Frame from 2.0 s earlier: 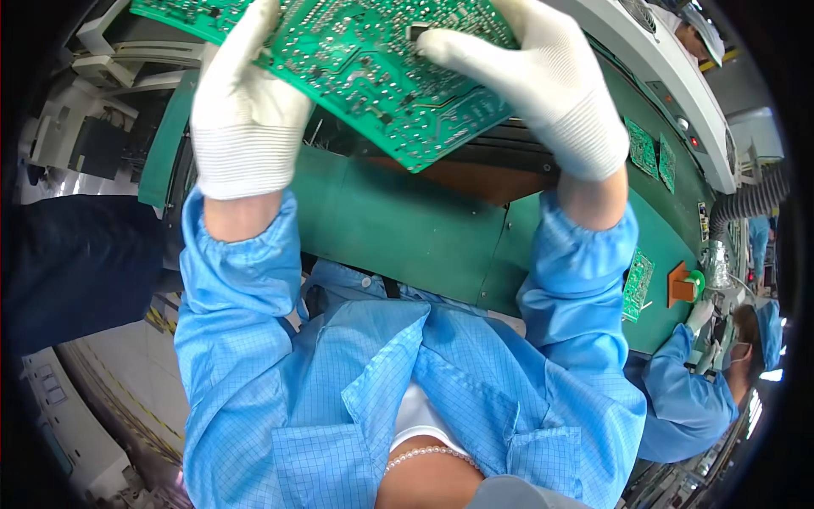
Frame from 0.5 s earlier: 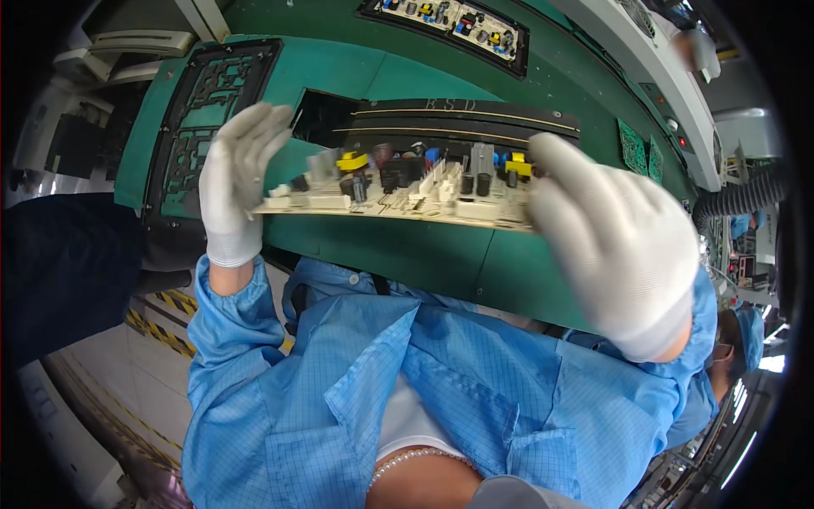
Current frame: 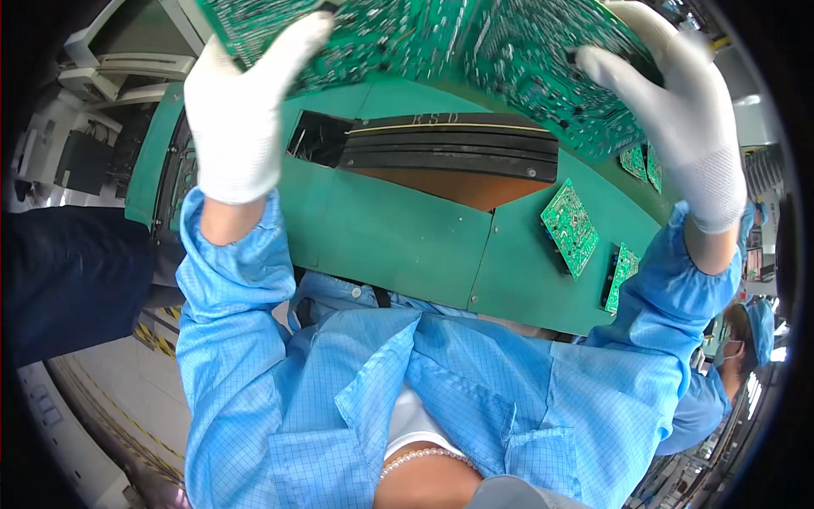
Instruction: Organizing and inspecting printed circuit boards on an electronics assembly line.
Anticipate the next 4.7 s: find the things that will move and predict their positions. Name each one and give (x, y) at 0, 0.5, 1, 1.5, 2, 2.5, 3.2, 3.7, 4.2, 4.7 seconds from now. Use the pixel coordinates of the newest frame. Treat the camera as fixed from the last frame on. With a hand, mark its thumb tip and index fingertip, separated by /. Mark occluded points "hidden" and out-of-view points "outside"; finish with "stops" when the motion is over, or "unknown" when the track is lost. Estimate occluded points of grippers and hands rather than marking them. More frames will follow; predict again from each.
green circuit board (first panel, half one): (343, 38) (310, 21) (342, 5) (324, 18) stops
green circuit board (first panel, half two): (553, 70) (581, 97) (574, 95) (584, 110) stops
black board carrier tray: (441, 43) (441, 43) (441, 43) (450, 45) (467, 39) (476, 62) (250, 156) (223, 154) (217, 159) (218, 162)
green and cream circuit board (second panel, half one): (411, 30) (411, 30) (411, 30) (420, 32) (426, 28) (420, 47) (211, 196) (212, 186) (205, 188) (204, 194)
green and cream circuit board (second panel, half two): (480, 50) (480, 50) (480, 50) (489, 54) (511, 39) (540, 56) (249, 91) (224, 98) (213, 108) (214, 108)
left hand: (323, 30)/(313, 14) (286, 17)/(294, 18) (330, 6)/(335, 41) (362, 24)/(352, 38) (375, 18)/(378, 26) (356, 42)/(358, 47) (151, 255)/(162, 231) (185, 238)/(179, 257) (186, 231)/(186, 253) (153, 253)/(148, 257)
right hand: (590, 61)/(597, 20) (583, 90)/(599, 85) (572, 83)/(590, 90) (518, 82)/(528, 90) (550, 54)/(543, 50) (621, 82)/(611, 90) (337, 43)/(347, 40) (276, 51)/(273, 47) (218, 65)/(232, 54) (216, 216)/(213, 196)

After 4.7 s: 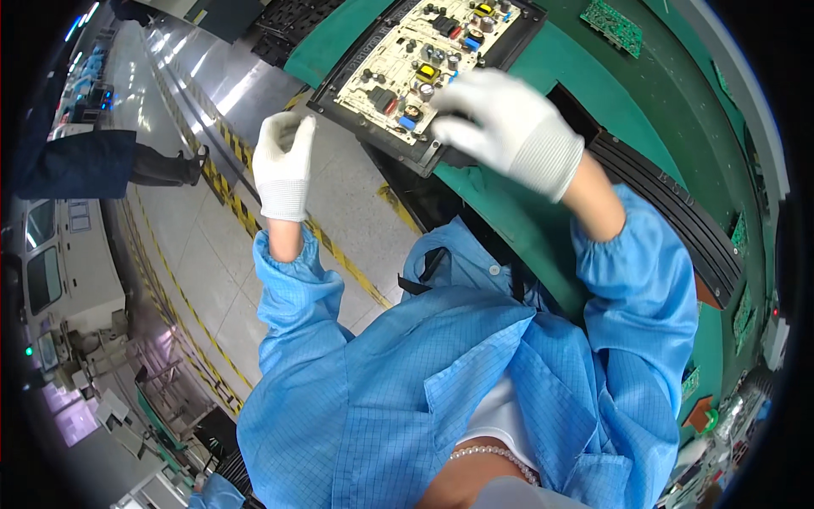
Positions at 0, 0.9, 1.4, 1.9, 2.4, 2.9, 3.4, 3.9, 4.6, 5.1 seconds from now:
green circuit board (first panel, half one): (612, 27) (612, 27) (612, 27) (612, 27) (612, 27) (612, 27) (612, 27) (612, 27) (644, 56) (693, 111)
green and cream circuit board (second panel, half two): (460, 22) (460, 22) (460, 22) (460, 22) (460, 22) (460, 22) (460, 22) (460, 22) (460, 22) (478, 16)
left hand: (312, 120)/(299, 121) (332, 96)/(325, 81) (367, 133)/(353, 113) (355, 33)/(343, 25) (398, 6)/outside outside outside (523, 29)/(510, 6) (435, 11)/(429, 2) (484, 32)/(461, 14)
right hand: (443, 128)/(444, 105) (426, 172)/(424, 134) (496, 84)/(496, 45) (486, 81)/(488, 55) (484, 87)/(491, 58) (482, 89)/(491, 60) (479, 88)/(488, 60) (521, 154)/(548, 114) (640, 90)/(641, 57) (696, 140)/(693, 122)

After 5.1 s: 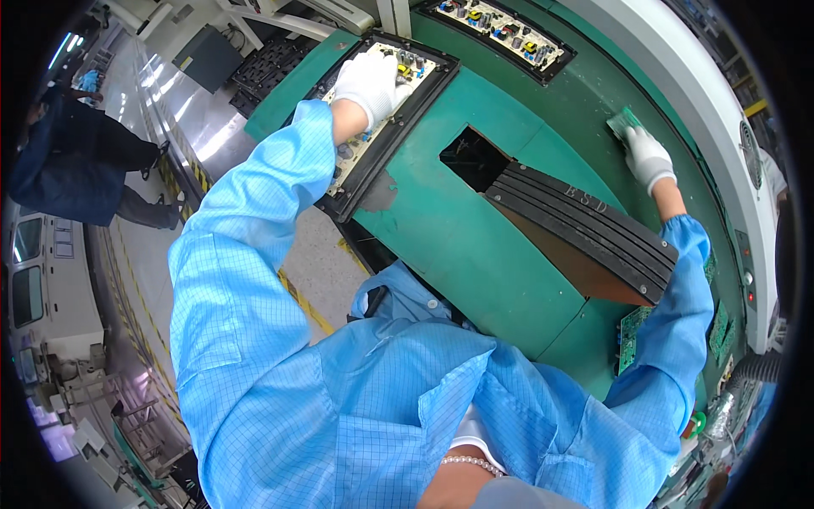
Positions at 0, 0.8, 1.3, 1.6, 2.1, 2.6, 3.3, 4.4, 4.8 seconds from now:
green circuit board (first panel, half one): (626, 125) (679, 194) stops
green and cream circuit board (second panel, half one): (346, 159) (338, 147) (304, 116) (362, 169) (494, 199) (540, 177) hidden (518, 66) (581, 156)
green and cream circuit board (second panel, half two): (401, 74) (393, 60) (255, 15) (367, 44) (579, 136) (639, 203) (644, 208) (640, 229) (669, 225)
left hand: (407, 88)/(388, 73) (399, 61)/(380, 53) (211, 31)/(253, 7) (298, 26)/(359, 7) (506, 31)/(550, 79) (575, 168)/(605, 124) (604, 197)/(636, 174) (486, 113)/(492, 98) (464, 185)/(463, 170)
right hand: (634, 153)/(629, 136) (687, 161)/(680, 109) (576, 117)/(547, 63) (505, 52)/outside (578, 92)/(600, 97) (751, 163)/(729, 136) (747, 270)/(741, 231) (667, 184)/(661, 124) (667, 171)/(664, 137)

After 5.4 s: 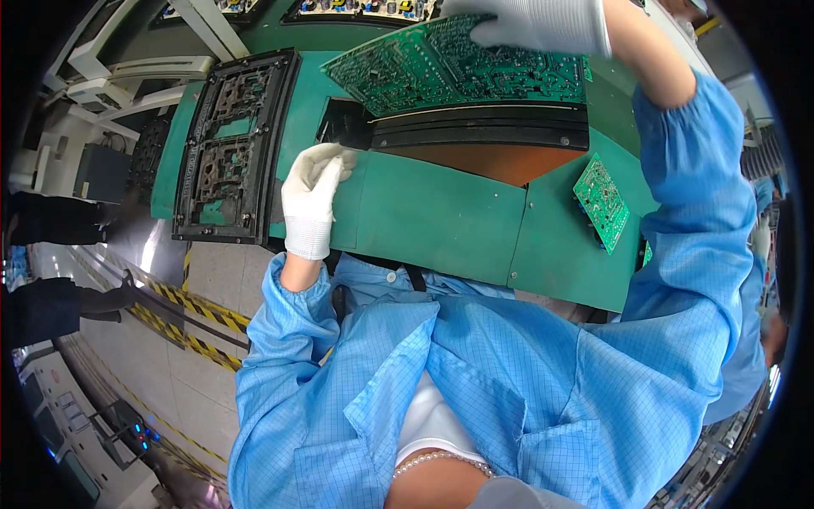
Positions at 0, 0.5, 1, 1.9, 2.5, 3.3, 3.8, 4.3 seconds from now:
green and cream circuit board (second panel, half one): (388, 74) (368, 103) (340, 105) (364, 34) (486, 30) (517, 42) (536, 48) (536, 48)
green and cream circuit board (second panel, half two): (515, 64) (433, 87) (521, 85) (630, 87) (637, 114) (644, 125) stops
black board carrier tray: (362, 10) (362, 10) (362, 10) (362, 10) (362, 10) (401, 5) (402, 2) (408, 7)
green and cream double circuit board panel: (362, 6) (362, 6) (362, 6) (362, 6) (362, 6) outside stops
left hand: (339, 163)/(338, 149) (260, 167)/(251, 150) (178, 183)/(288, 83) (325, 28)/(335, 23) (486, 26)/(486, 21) (355, 1)/(358, 18) outside/(382, 4) (385, 4)/(392, 1)
right hand: (476, 46)/(451, 24) (494, 121)/(469, 86) (584, 91)/(539, 22) (638, 65)/(641, 68) (624, 82)/(635, 83) (529, 39)/(537, 41) (561, 23)/(555, 7) (628, 27)/outside

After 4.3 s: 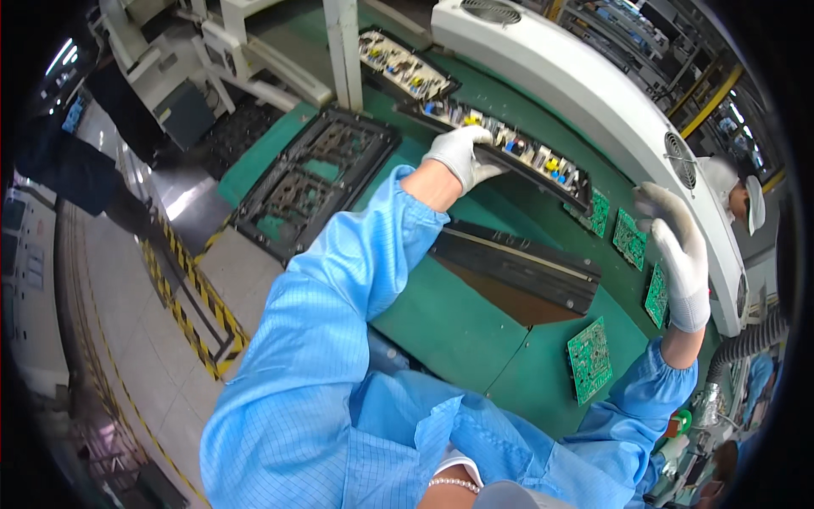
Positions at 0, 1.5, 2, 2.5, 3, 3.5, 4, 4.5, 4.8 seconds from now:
black board carrier tray: (502, 153) (316, 180) (304, 186) (304, 186) (306, 193) (307, 190) (316, 189) stops
green and cream double circuit board panel: (506, 145) (313, 174) (303, 180) (303, 180) (304, 185) (305, 184) (312, 184) stops
left hand: (486, 133)/(493, 131) (342, 172)/(350, 177) (336, 214)/(362, 207) (233, 235)/(231, 235) (293, 261)/(259, 246) (307, 298)/(269, 254) (245, 207)/(234, 192) (238, 207)/(239, 195) (251, 240)/(253, 221)
right hand: (656, 222)/(647, 189) (606, 289)/(595, 224) (570, 307)/(563, 243) (435, 383)/(425, 314) (330, 274)/(321, 241) (298, 269)/(296, 236) (299, 269)/(299, 245) (308, 236)/(310, 219) (350, 189)/(347, 163)

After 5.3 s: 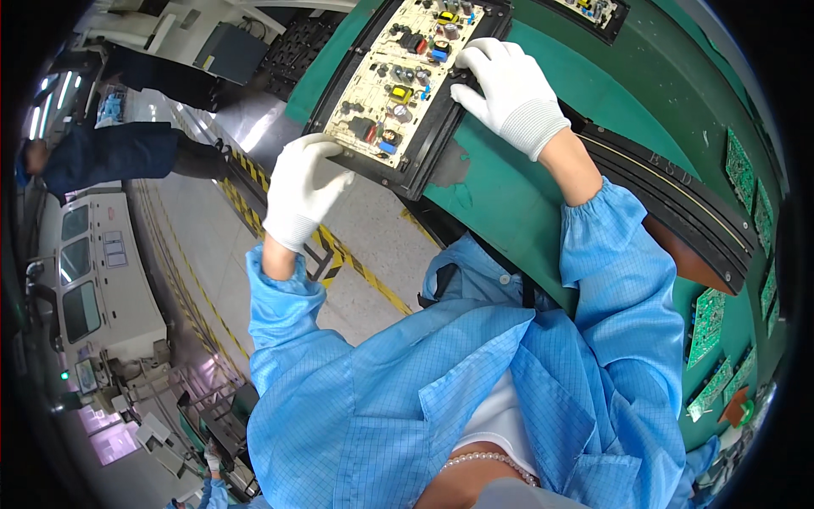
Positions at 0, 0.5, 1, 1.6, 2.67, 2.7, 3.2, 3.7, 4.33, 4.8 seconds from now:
green and cream double circuit board panel: (404, 80) (404, 80) (404, 80) (404, 80) (404, 80) (404, 80) (402, 80) (367, 32) (331, 1) (329, 5)
left hand: (344, 171)/(334, 146) (368, 49)/(349, 31) outside outside (483, 5)/outside outside (443, 33)/(428, 25) outside (240, 3)/outside outside
right hand: (461, 88)/(466, 61) (459, 91)/(468, 61) (458, 92)/(466, 65) (454, 93)/(464, 66) (452, 93)/(463, 66) (452, 93)/(464, 65) (463, 102)/(478, 66) (589, 27)/(604, 3) (450, 50)/outside (451, 73)/(459, 22)

